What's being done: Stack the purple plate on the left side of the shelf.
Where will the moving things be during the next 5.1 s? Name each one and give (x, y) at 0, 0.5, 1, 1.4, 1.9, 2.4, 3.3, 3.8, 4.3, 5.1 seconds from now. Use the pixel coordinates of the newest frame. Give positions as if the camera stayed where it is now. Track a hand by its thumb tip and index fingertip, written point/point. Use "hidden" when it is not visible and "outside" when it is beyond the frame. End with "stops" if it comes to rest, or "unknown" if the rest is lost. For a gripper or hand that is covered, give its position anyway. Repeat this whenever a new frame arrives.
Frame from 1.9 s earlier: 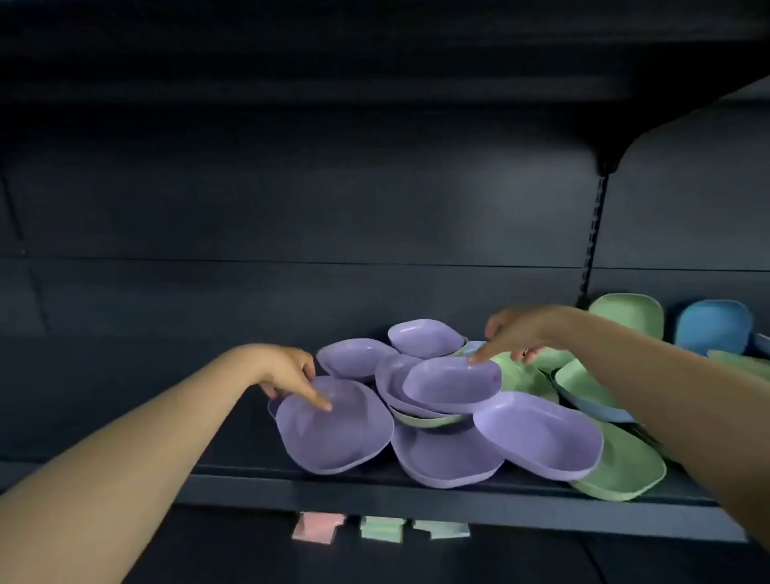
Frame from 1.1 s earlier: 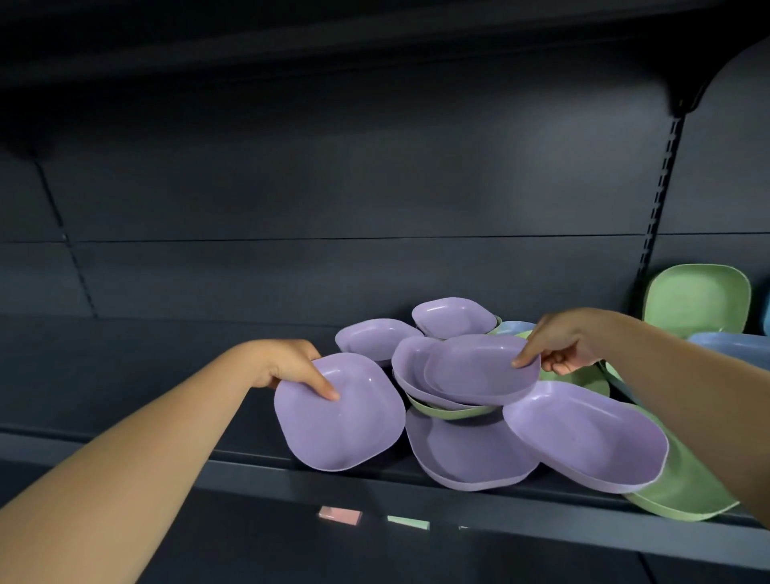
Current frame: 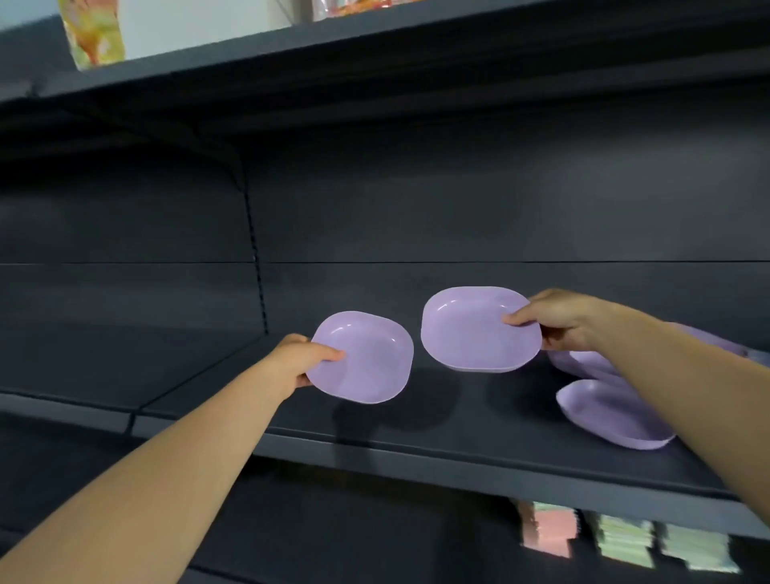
purple square plate: (360, 356) (294, 352) (268, 373) (256, 380) (260, 401) hidden hidden hidden hidden hidden
purple square plate: (480, 329) (394, 323) (344, 338) (313, 358) (271, 375) (274, 382) (259, 377) stops
purple square plate: (710, 338) (710, 338) (710, 338) (710, 338) (710, 338) (710, 338) (710, 338) (710, 338) (710, 338) (676, 348)
left hand: (344, 355)/(330, 351) (281, 354)/(273, 352) (257, 369)/(246, 369) (251, 349)/(238, 368) (255, 364)/(252, 367) (253, 382)/(250, 372) (429, 357)/(427, 324) (565, 387)/(546, 341) (624, 397)/(584, 357) (593, 362)/(574, 363)
right hand: (504, 323)/(503, 322) (415, 317)/(412, 314) (360, 330)/(360, 328) (328, 350)/(328, 348) (288, 378)/(297, 368) (282, 384)/(297, 370) (485, 362)/(497, 326) (701, 390)/(699, 338) outside (680, 335)/(692, 332)

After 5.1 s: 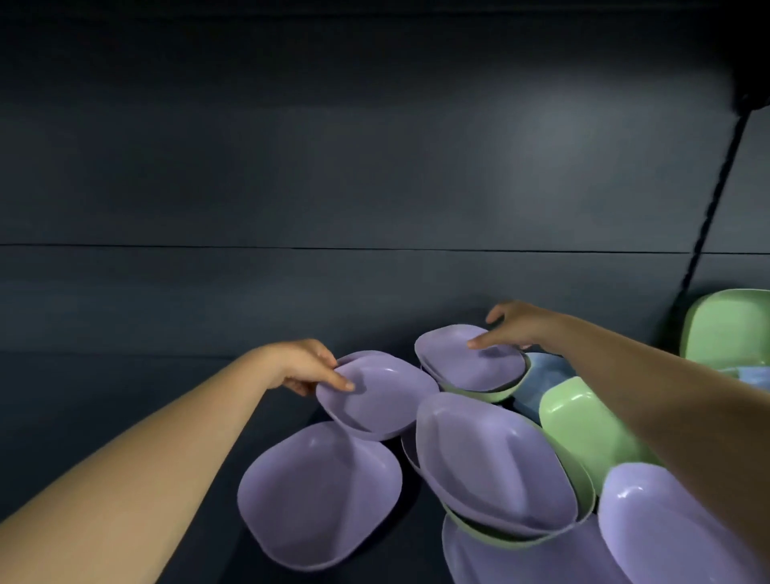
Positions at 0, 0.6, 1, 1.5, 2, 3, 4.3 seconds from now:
purple square plate: (378, 395) (367, 393) (367, 376) (268, 333) outside outside hidden
purple square plate: (469, 358) (471, 361) (477, 352) (392, 327) (129, 372) outside outside
left hand: (355, 388)/(342, 386) (340, 377)/(338, 377) (341, 358)/(329, 356) (231, 352)/(227, 341) outside outside outside
right hand: (465, 346)/(489, 337) (475, 348)/(492, 344) (480, 318)/(490, 322) (411, 315)/(410, 307) (124, 360)/(117, 359) outside outside

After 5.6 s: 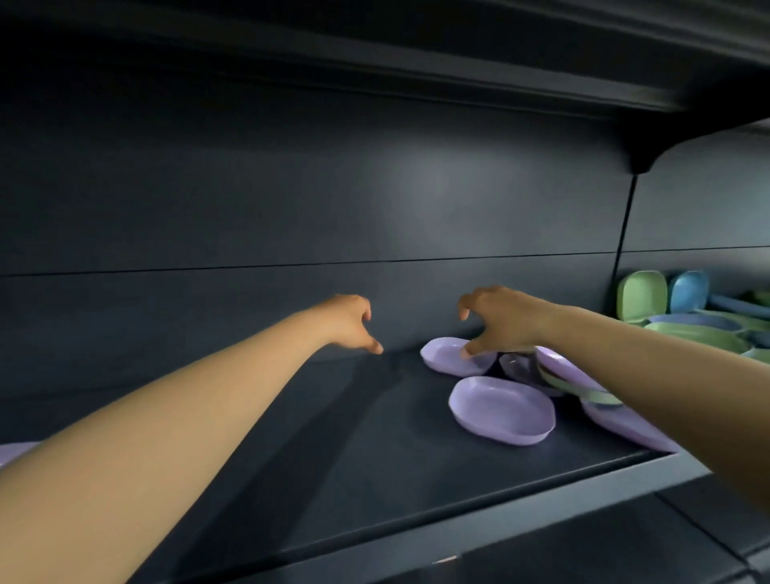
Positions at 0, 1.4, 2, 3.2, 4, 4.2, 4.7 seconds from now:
purple square plate: (456, 356) (430, 355) (373, 359) outside outside outside hidden
purple square plate: (502, 409) (491, 423) (463, 394) (110, 429) (134, 434) (69, 455) (20, 488)
left hand: (385, 346)/(370, 316) (399, 366)/(391, 361) (347, 364)/(337, 360) outside outside outside outside
right hand: (459, 351)/(458, 315) (487, 401)/(499, 379) (461, 371)/(460, 367) (93, 422)/(118, 410) (120, 428)/(145, 416) (63, 447)/(95, 435) (3, 483)/(76, 455)

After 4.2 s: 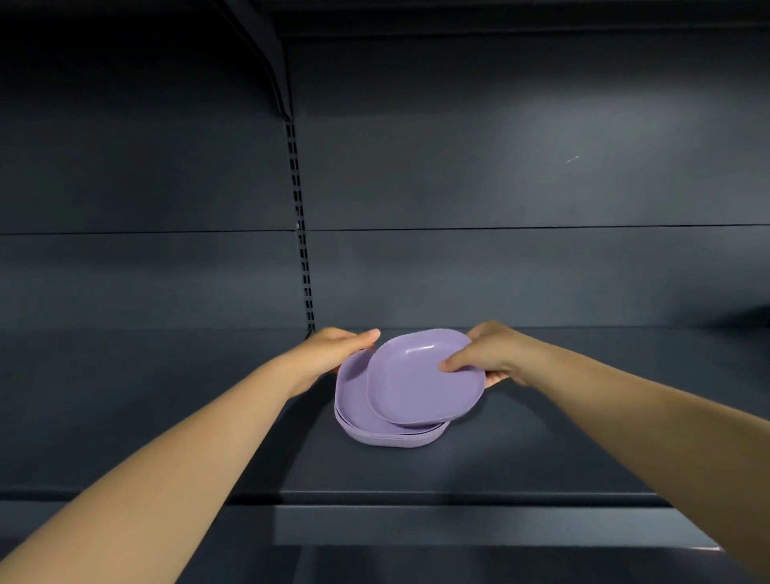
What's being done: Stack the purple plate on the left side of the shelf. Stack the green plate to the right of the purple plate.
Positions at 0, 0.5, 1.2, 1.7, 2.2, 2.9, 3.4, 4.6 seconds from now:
purple square plate: (425, 377) (394, 395) (388, 386) stops
purple square plate: outside outside outside outside outside outside outside (583, 341)
green square plate: outside outside outside outside outside outside outside (680, 300)
left hand: (380, 333)/(384, 355) (385, 380)/(384, 359) (464, 344)/(456, 311) outside outside outside outside (543, 322)/(530, 311)
right hand: (441, 369)/(451, 364) (403, 390)/(431, 378) (555, 356)/(560, 315) outside outside outside outside (691, 270)/(688, 265)

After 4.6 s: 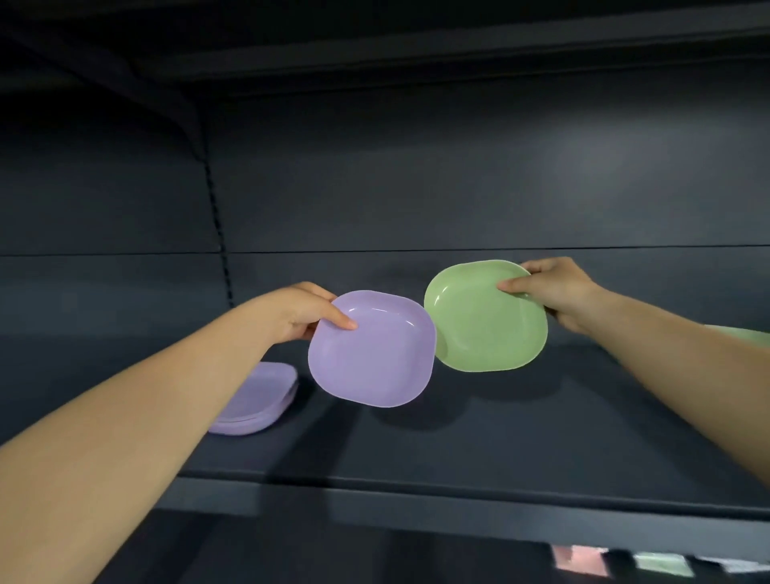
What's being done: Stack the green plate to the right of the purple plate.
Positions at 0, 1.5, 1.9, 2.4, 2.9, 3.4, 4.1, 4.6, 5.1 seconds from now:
purple square plate: (372, 348) (239, 392) (243, 395) (223, 390) stops
green square plate: (486, 315) (360, 420) (360, 420) (348, 424) stops
green square plate: (740, 334) (740, 334) (740, 334) (740, 334) (740, 334) (721, 348) (699, 347) (659, 305) (463, 281)
green square plate: outside outside outside outside outside outside outside outside (588, 303)
left hand: (352, 332)/(356, 322) (235, 389)/(241, 369) (236, 398)/(244, 376) (359, 343)/(365, 309) (638, 324)/(624, 287) (726, 331)/(675, 317) (703, 351)/(684, 345) (662, 314)/(643, 308) (453, 289)/(451, 285)
right hand: (497, 288)/(501, 284) (337, 430)/(365, 404) (337, 428)/(365, 403) (476, 373)/(492, 321) outside outside outside outside (585, 305)/(576, 311)

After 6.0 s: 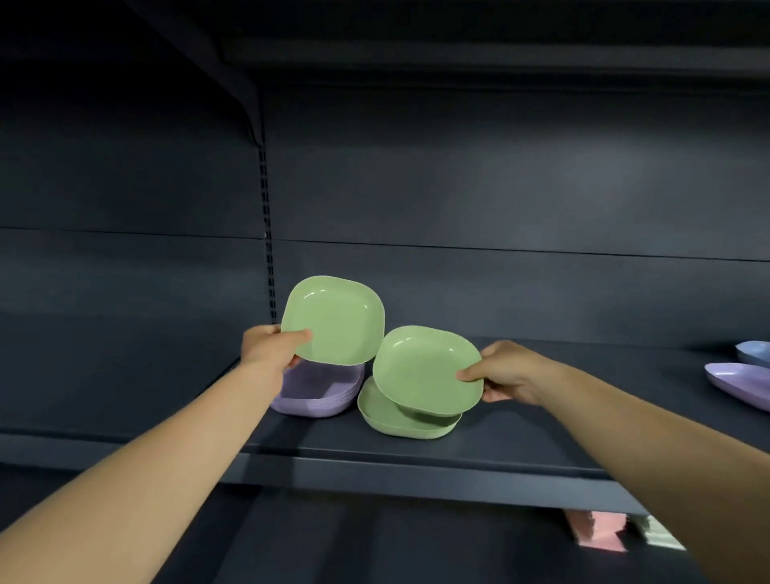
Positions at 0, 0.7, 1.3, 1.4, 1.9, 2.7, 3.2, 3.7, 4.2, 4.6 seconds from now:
green square plate: (332, 320) (405, 335) (415, 371) (413, 371) (400, 384) (410, 401) (438, 422) hidden hidden hidden
green square plate: (427, 370) (378, 405) (378, 405) (378, 405) (378, 405) hidden hidden hidden hidden hidden
left hand: (310, 336)/(302, 337) (379, 347)/(374, 346) (387, 376)/(371, 378) (385, 377)/(368, 381) (372, 387)/(358, 379) (388, 408)/(373, 376) (568, 353)/(549, 320) outside/(730, 349) outside outside
right hand: (458, 382)/(461, 378) (441, 368)/(440, 350) (445, 381)/(449, 374) (443, 381)/(447, 375) (425, 400)/(432, 386) (429, 409)/(437, 373) (659, 385)/(652, 339) outside outside outside

